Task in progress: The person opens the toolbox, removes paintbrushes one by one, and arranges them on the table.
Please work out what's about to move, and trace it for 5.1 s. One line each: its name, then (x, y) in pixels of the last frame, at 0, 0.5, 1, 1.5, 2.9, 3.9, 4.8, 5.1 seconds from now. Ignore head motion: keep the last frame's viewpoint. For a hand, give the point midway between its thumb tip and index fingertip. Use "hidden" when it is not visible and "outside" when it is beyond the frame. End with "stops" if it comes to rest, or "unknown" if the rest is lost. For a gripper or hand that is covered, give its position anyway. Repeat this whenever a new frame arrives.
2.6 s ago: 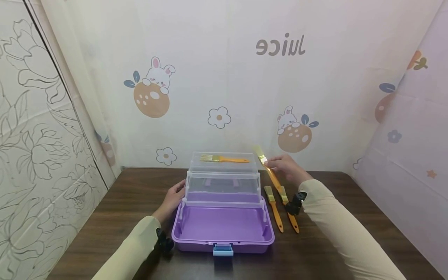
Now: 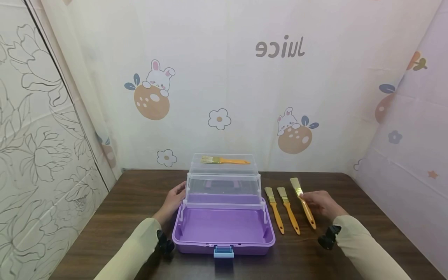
right hand: (312, 198) (312, 202) (310, 205) (308, 206) (310, 207) (312, 207) (306, 187) (300, 181)

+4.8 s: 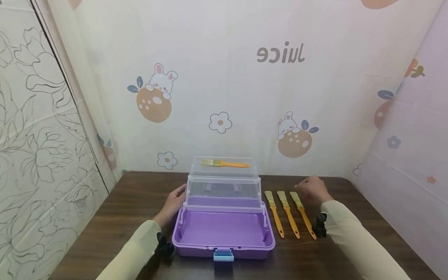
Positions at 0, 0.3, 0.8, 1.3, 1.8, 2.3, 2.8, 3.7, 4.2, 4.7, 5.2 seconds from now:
right hand: (306, 192) (300, 185) (282, 170) (268, 163) (254, 158) (243, 156) (234, 157) (229, 165) stops

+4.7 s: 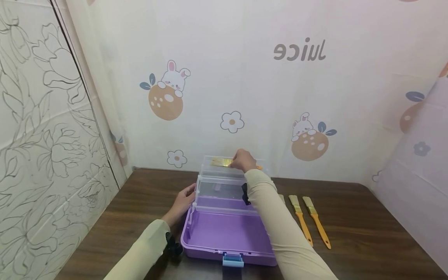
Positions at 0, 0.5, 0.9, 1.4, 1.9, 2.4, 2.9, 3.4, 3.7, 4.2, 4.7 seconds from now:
wide paintbrush with orange handle: (237, 164) (236, 163) (237, 163) (237, 160) (245, 157) (255, 159) (265, 161) (277, 166) (283, 169) (291, 176) (295, 183)
right hand: (238, 166) (238, 164) (238, 165) (239, 159) (247, 155) (259, 155) (270, 157) (283, 162) (290, 166) (297, 172) (302, 180)

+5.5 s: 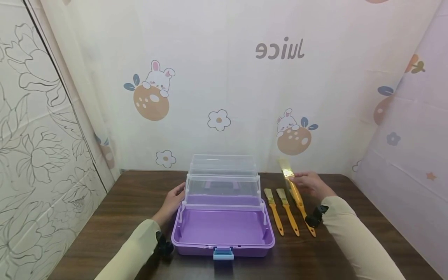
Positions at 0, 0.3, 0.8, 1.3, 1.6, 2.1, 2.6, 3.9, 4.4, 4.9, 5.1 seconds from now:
wide paintbrush with orange handle: (291, 182) (298, 187) (307, 192) (315, 198) (317, 200) (319, 206) (320, 209) stops
right hand: (300, 179) (305, 182) (315, 187) (324, 193) (326, 196) (329, 202) (329, 205) (326, 207) stops

